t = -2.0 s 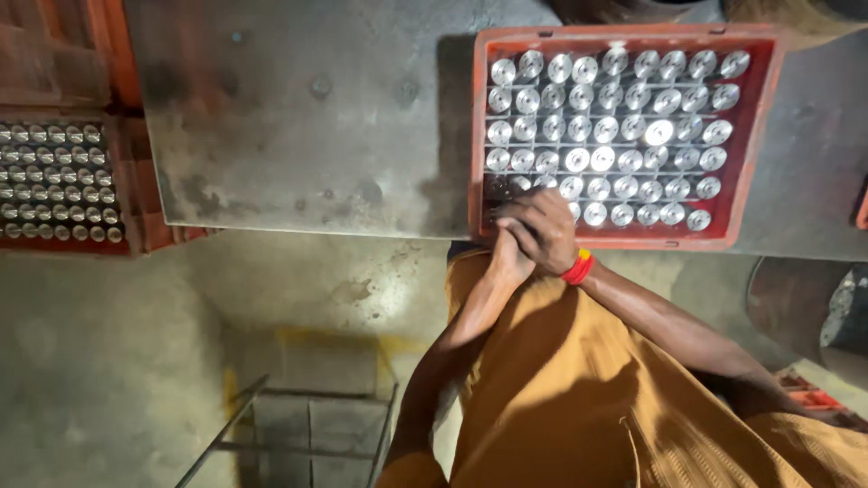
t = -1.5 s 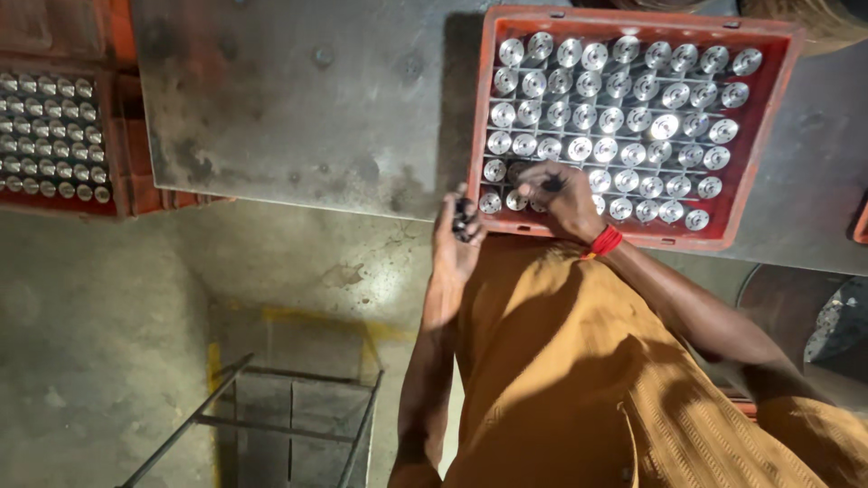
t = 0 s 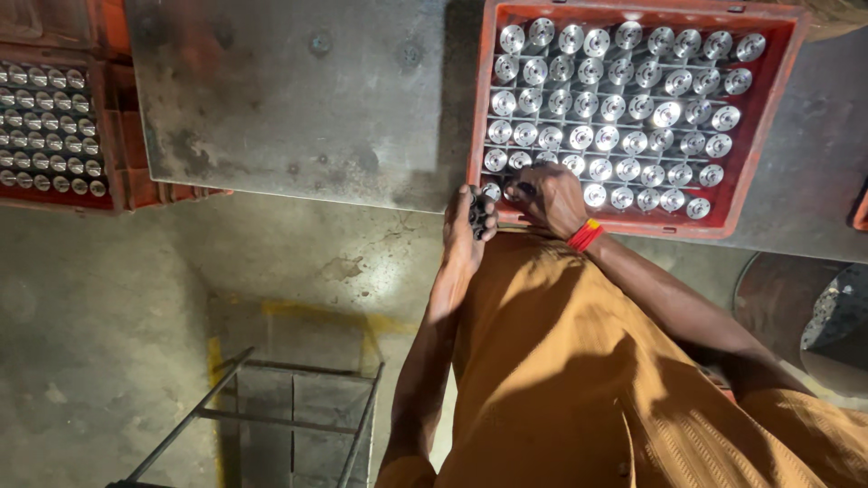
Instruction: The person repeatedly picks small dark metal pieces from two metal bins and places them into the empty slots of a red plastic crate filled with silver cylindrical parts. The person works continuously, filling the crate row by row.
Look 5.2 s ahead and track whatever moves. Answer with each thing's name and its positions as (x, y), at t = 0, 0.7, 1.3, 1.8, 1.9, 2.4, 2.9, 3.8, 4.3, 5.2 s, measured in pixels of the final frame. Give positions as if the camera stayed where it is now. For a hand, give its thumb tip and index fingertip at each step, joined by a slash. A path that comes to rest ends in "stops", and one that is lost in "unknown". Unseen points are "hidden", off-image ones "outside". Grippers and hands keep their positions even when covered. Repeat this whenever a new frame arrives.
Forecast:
handful of small dark metal pieces: (479, 213) (495, 204) (544, 215) (523, 209) (526, 209) (537, 197) (561, 200) (567, 201) stops
left hand: (464, 189)/(477, 192) (488, 182)/(505, 184) (555, 190)/(555, 187) (527, 185)/(536, 178) (534, 184)/(541, 175) (533, 177)/(552, 179) (568, 179)/(570, 183) (568, 172)/(576, 176) (581, 174)/(588, 179) (567, 170)/(577, 180)
right hand: (514, 189)/(521, 186) (553, 194)/(555, 189) (560, 198)/(552, 185) (563, 190)/(573, 188) (565, 187)/(572, 180) (610, 195)/(610, 191) (611, 183)/(608, 175) (620, 196)/(624, 187) (621, 198)/(622, 185) (649, 197)/(654, 193)

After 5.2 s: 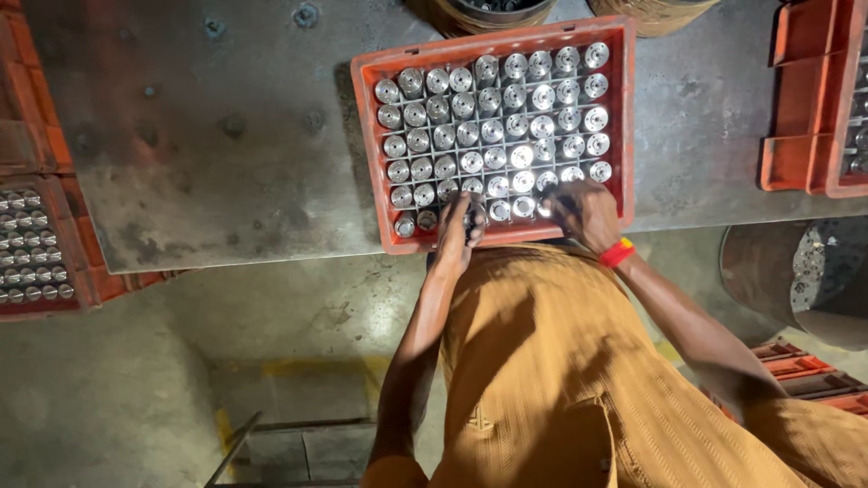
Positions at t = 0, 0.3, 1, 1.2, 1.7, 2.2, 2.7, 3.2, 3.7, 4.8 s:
handful of small dark metal pieces: (473, 217) (438, 227) (395, 246) (396, 247) (452, 225) (520, 209) (508, 214) (498, 211) (401, 233) (401, 234)
left hand: (465, 194)/(478, 201) (428, 204)/(441, 210) (380, 227)/(392, 228) (383, 228)/(394, 226) (443, 204)/(453, 202) (536, 204)/(533, 185) (502, 189)/(517, 198) (506, 195)/(508, 192) (393, 214)/(406, 212) (385, 213)/(395, 213)
right hand: (548, 203)/(555, 198) (541, 179)/(543, 172) (450, 204)/(438, 198) (468, 198)/(445, 198) (579, 213)/(580, 204) (571, 199)/(567, 184) (607, 212)/(609, 202) (568, 181)/(565, 171) (433, 204)/(431, 194) (420, 194)/(429, 188)

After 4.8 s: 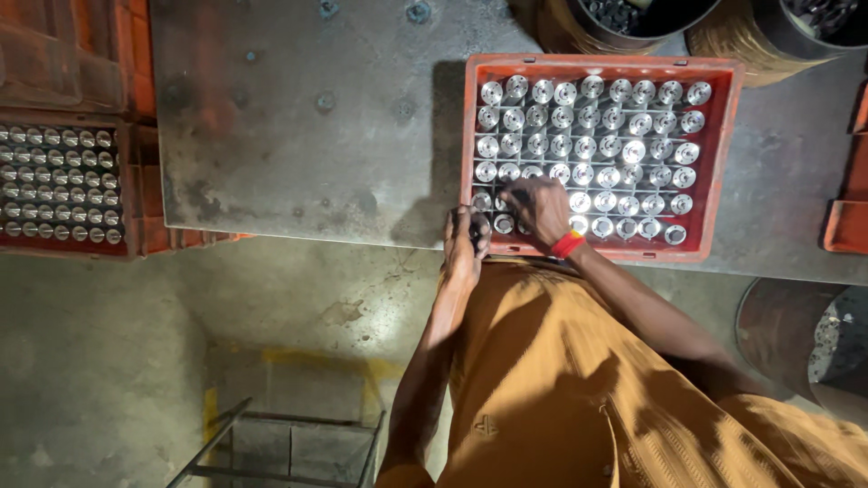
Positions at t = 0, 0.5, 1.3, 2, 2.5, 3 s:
handful of small dark metal pieces: (476, 232) (509, 230) (522, 229) (541, 229) (527, 225) (494, 210)
left hand: (465, 209)/(473, 210) (513, 214)/(516, 207) (525, 212)/(529, 205) (546, 219)/(544, 201) (535, 208)/(537, 205) (503, 196)/(493, 190)
right hand: (504, 196)/(511, 192) (537, 207)/(534, 195) (549, 213)/(547, 199) (557, 221)/(548, 209) (575, 200)/(581, 195) outside

